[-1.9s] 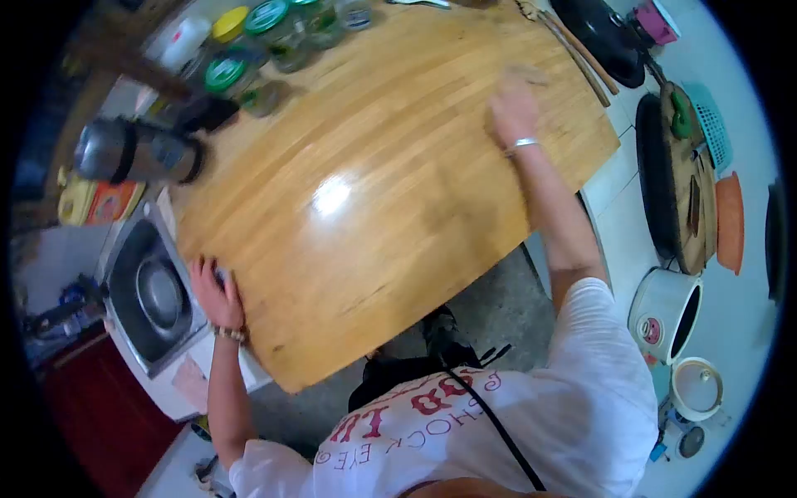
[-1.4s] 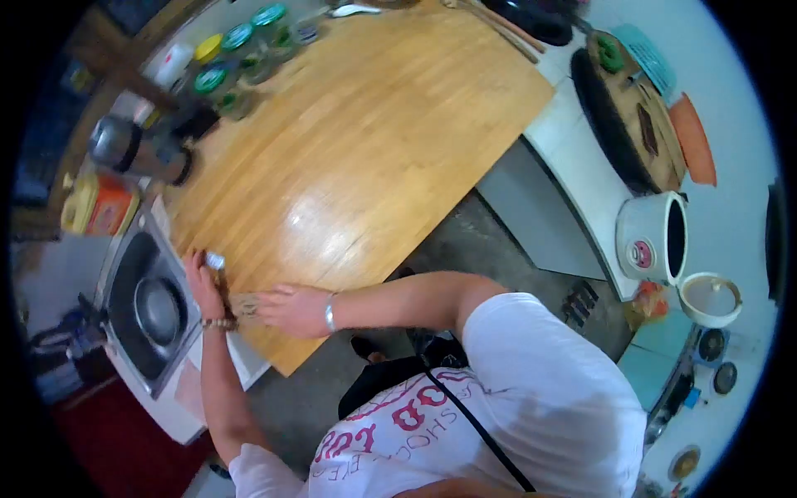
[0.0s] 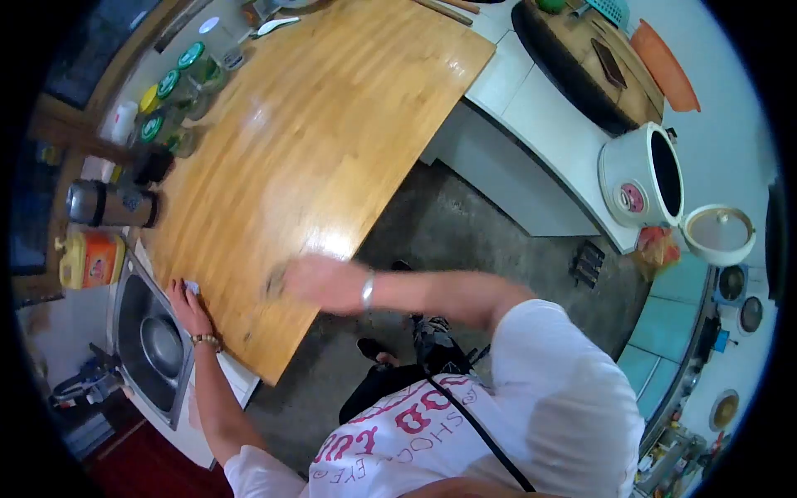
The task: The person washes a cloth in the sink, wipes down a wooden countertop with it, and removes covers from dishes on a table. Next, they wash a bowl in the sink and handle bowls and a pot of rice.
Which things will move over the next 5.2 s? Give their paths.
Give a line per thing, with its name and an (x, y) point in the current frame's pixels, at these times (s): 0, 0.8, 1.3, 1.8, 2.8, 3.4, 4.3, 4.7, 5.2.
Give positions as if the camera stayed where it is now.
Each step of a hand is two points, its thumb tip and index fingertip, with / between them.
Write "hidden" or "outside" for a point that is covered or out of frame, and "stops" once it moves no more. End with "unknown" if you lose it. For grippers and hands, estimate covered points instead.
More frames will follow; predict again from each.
tan cloth: (278, 281) (395, 79) (172, 264) (366, 16) (348, 96) (240, 332) (510, 89) (503, 30) (560, 161)
left hand: (187, 291)/(179, 281) (184, 293)/(177, 282) (158, 303)/(163, 285) (180, 287)/(174, 278) (179, 283)/(174, 277) (177, 287)/(174, 279) (184, 281)/(174, 278) (187, 279)/(174, 277) (188, 289)/(174, 287)
right hand: (313, 291)/(295, 286) (390, 127)/(385, 102) (186, 294)/(171, 284) (366, 27)/(367, 17) (373, 122)/(365, 109) (275, 344)/(257, 332) (500, 101)/(498, 86) (495, 33)/(496, 25) (554, 159)/(562, 149)

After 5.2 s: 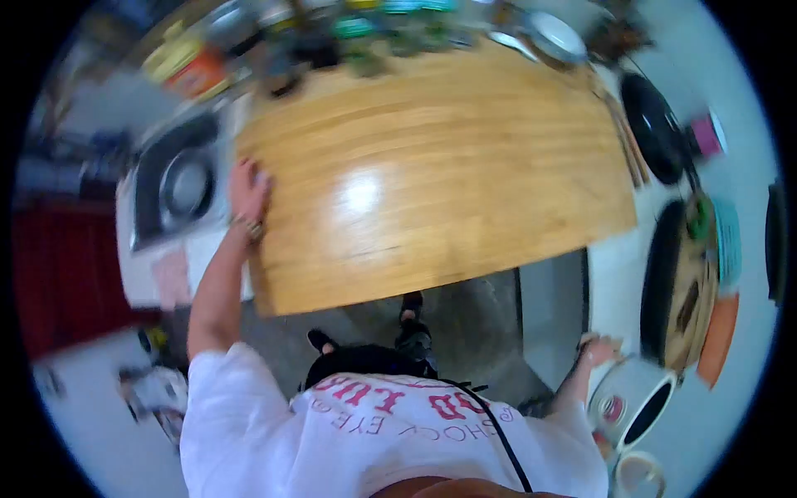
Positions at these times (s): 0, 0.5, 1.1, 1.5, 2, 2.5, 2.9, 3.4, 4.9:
tan cloth: (595, 341) (298, 273) (147, 200) (183, 180) (175, 209) (182, 194) (184, 194) (186, 192) (189, 184)
left hand: (263, 178)/(253, 164) (217, 296)/(215, 266) (143, 208)/(146, 206) (183, 191)/(181, 189) (182, 181)/(191, 180) (182, 189)/(185, 182) (179, 178)/(186, 179) (187, 189)/(193, 188) (182, 178)/(189, 178)
right hand: (594, 337)/(605, 334) (315, 297)/(320, 272) (152, 204)/(154, 190) (189, 175)/(191, 168) (151, 196)/(156, 189) (176, 179)/(181, 177) (145, 197)/(149, 192) (179, 179)/(182, 178) (192, 189)/(195, 181)

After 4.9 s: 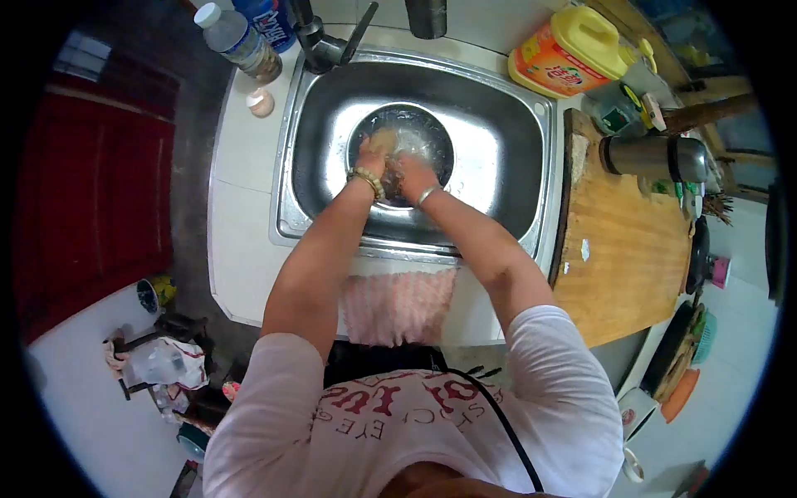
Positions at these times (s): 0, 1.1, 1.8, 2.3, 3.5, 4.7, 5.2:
tan cloth: (387, 152) (399, 170) (422, 167) (438, 163) hidden hidden (436, 173)
left hand: (381, 138)/(374, 137) (396, 135)/(393, 132) (411, 150)/(416, 145) (427, 154)/(423, 144) (461, 157)/(451, 146) (459, 202)/(474, 179) (431, 163)/(430, 171)
right hand: (400, 166)/(403, 154) (412, 159)/(410, 162) (432, 148)/(418, 151) (421, 154)/(414, 151) (435, 156)/(438, 143) (457, 156)/(442, 156) (439, 150)/(431, 163)

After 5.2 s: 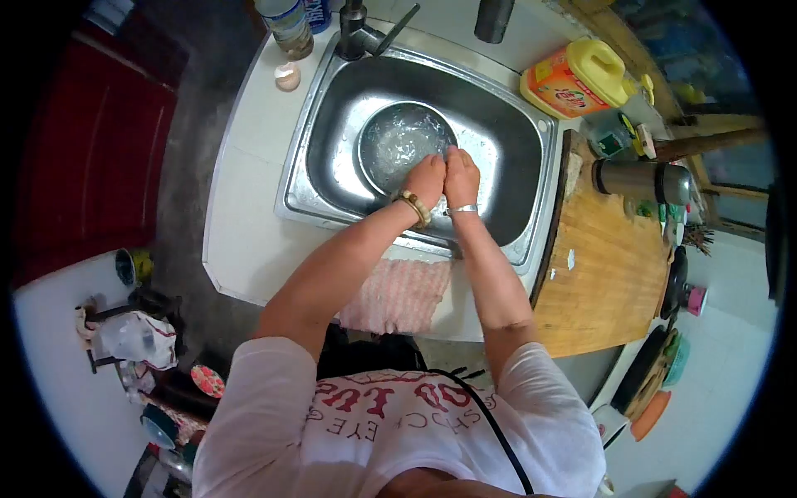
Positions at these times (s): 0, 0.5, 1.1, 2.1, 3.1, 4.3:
tan cloth: (446, 168) (391, 176) (364, 160) (429, 84) (304, 172) (275, 228)
stainless steel bowl: (406, 151) (406, 151) (459, 124) (438, 162) (445, 172) (446, 159)
left hand: (444, 158)/(440, 167) (361, 157)/(382, 175) (357, 125)/(355, 112) (439, 49)/(420, 16) (277, 140)/(293, 144) (247, 229)/(263, 206)
right hand: (453, 147)/(442, 159) (464, 155)/(477, 163) (511, 150)/(506, 116) (477, 171)/(464, 185) (486, 178)/(471, 196) (476, 180)/(476, 184)

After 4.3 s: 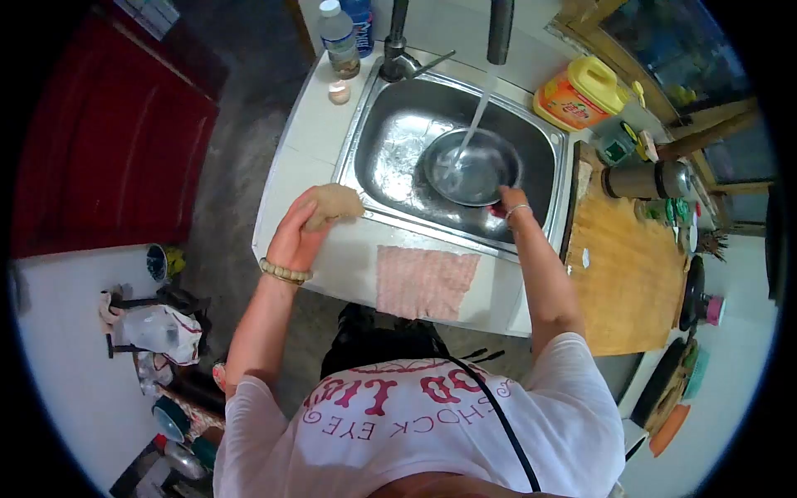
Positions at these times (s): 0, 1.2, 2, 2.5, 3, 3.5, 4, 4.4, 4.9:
tan cloth: (334, 204) (301, 361) outside outside outside outside outside outside outside
stainless steel bowl: (472, 167) (396, 228) hidden hidden hidden hidden hidden hidden hidden
left hand: (311, 202)/(324, 187) (300, 345)/(293, 315) outside outside outside outside outside outside outside
right hand: (498, 184)/(498, 189) (376, 288)/(364, 258) outside outside outside outside outside outside outside

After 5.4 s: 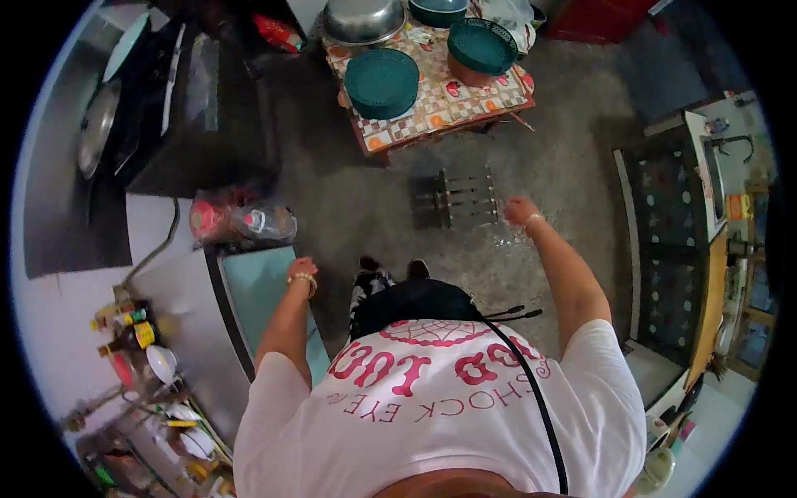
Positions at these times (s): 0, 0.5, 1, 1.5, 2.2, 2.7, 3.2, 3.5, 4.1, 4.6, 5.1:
green perforated basket cover: (381, 82) (381, 82) (381, 80) (365, 69) (326, 118) (299, 129) (351, 88) (378, 77) (384, 81) stops
white bowl with yellow food: hidden hidden hidden hidden (378, 79) (378, 80) (431, 69) (449, 83) stops
left hand: (309, 257)/(310, 258) (342, 118)/(338, 116) (346, 88)/(339, 80) (318, 76)/(321, 84) (288, 128)/(293, 132) (269, 152)/(272, 153) (315, 99)/(321, 108) (345, 83)/(347, 96) (350, 85)/(349, 95) (346, 95)/(343, 105) (349, 91)/(343, 102)
right hand: (504, 203)/(504, 207) (448, 126)/(448, 130) (425, 96)/(428, 99) (413, 73)/(416, 69) (393, 92)/(398, 95) (390, 85)/(391, 88) (447, 78)/(443, 84) (463, 91)/(460, 98) (463, 98)/(455, 103) (472, 93)/(461, 99) (465, 92)/(459, 100)

